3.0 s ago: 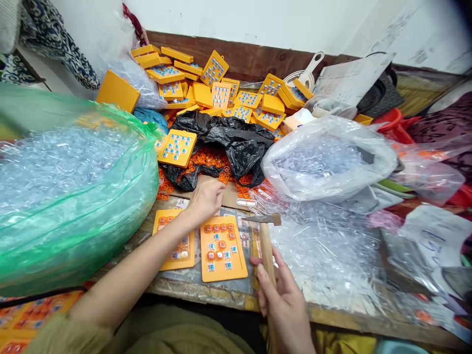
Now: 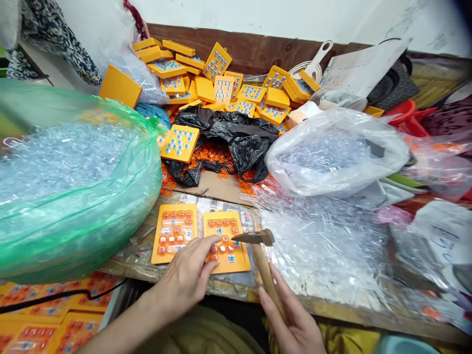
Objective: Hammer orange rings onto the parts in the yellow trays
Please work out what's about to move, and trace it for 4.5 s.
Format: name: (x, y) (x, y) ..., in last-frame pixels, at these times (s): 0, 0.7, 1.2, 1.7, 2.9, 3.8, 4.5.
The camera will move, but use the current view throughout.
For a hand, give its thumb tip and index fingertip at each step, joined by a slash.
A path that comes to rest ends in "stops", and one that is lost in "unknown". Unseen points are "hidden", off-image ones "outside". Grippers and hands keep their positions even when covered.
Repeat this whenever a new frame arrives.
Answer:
wooden-handled hammer: (263, 267) (273, 258) (281, 251) (278, 252) (259, 253) (242, 259) (258, 237)
left hand: (213, 256)/(222, 237) (214, 264)/(219, 241) (110, 166)/(104, 153) (106, 170)/(113, 155) (210, 237)/(214, 218) (210, 239)/(219, 214) (214, 251)/(213, 217)

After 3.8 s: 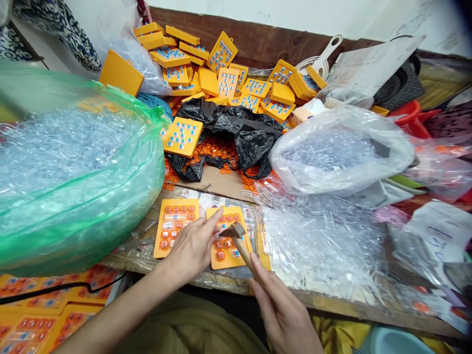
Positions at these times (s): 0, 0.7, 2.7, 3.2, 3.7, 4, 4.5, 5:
wooden-handled hammer: (246, 254) (261, 233) (236, 198) stops
yellow tray with orange rings: (229, 238) (230, 237) (220, 239) (225, 247) (225, 242) (227, 245) (223, 243) (218, 237)
left hand: (213, 234)/(222, 209) (217, 246)/(217, 212) (205, 226)/(204, 211) (213, 232)/(211, 220) (209, 223)/(209, 216) (213, 225)/(212, 218) (208, 226)/(207, 216) (206, 227)/(199, 214)
right hand: (256, 286)/(249, 255) (257, 245)/(262, 225) (329, 148)/(324, 144) (289, 159)/(295, 152) (267, 198)/(254, 191) (238, 238)/(232, 220) (267, 226)/(268, 216) (259, 246)/(266, 236)

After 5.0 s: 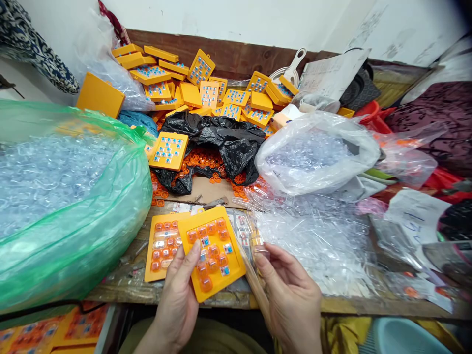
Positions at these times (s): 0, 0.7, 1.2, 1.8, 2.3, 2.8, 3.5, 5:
yellow tray with orange rings: (212, 253) (219, 261) (215, 257) (219, 261) (219, 260) (203, 250) (220, 260) (223, 252)
left hand: (198, 244)/(191, 230) (214, 263)/(205, 236) (207, 263)/(202, 236) (211, 270)/(206, 242) (209, 269)/(210, 249) (192, 240)/(189, 225) (209, 241)/(210, 228) (215, 246)/(209, 225)
right hand: (252, 257)/(258, 245) (240, 265)/(253, 252) (237, 275)/(247, 263) (232, 278)/(250, 268) (233, 278)/(251, 267) (237, 222)/(238, 219) (228, 251)/(217, 247) (269, 194)/(261, 192)

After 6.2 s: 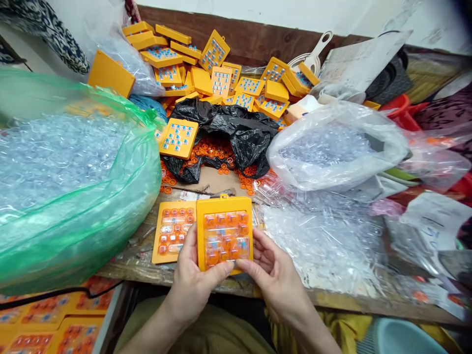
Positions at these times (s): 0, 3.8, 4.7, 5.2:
wooden-handled hammer: (234, 203) (234, 203) (234, 219) (253, 226)
yellow tray with blue parts: (179, 138) (179, 138) (210, 146) (226, 236)
left hand: (234, 257)/(211, 221) (188, 309)/(198, 281) (211, 173)/(187, 140) (219, 242)/(204, 218)
right hand: (236, 256)/(241, 227) (229, 253)/(220, 244) (242, 236)/(240, 212) (240, 234)/(242, 226)

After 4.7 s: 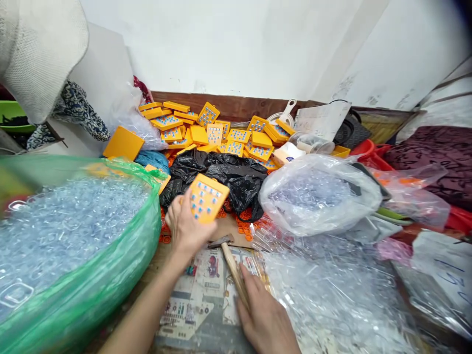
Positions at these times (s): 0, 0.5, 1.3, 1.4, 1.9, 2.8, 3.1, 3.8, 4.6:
wooden-handled hammer: (234, 272) (254, 283) (260, 298) (260, 304) (240, 295) (251, 297) (261, 295) (244, 292) (267, 298)
yellow tray with blue parts: (206, 200) (225, 298) stops
small orange ring: hidden hidden hidden (214, 250) (213, 270) stops
left hand: (208, 223)/(185, 194) (218, 306)/(202, 273) (219, 235)/(223, 231) (214, 250)/(221, 239) (209, 270)/(215, 242) (226, 222)/(229, 220) (224, 229)/(227, 227) (217, 271)/(222, 246) (231, 223)/(236, 223)
right hand: (244, 295)/(240, 264) (240, 294)/(242, 282) (256, 322)/(254, 297) (256, 332)/(253, 301) (249, 327)/(239, 289) (246, 328)/(259, 281) (258, 319)/(259, 286) (255, 323)/(244, 288) (265, 314)/(271, 286)

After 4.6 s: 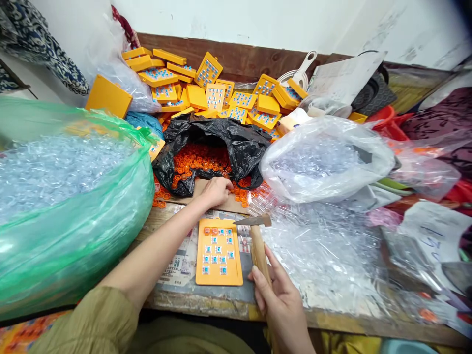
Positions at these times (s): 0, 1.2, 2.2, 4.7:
wooden-handled hammer: (259, 254) (257, 258) (269, 256) (267, 262)
left hand: (228, 191)/(234, 191) (227, 232)/(233, 216) (231, 214)/(235, 205) (231, 237)/(240, 224)
right hand: (256, 266)/(264, 244) (255, 277)/(254, 250) (263, 268)/(275, 243) (264, 282)/(267, 257)

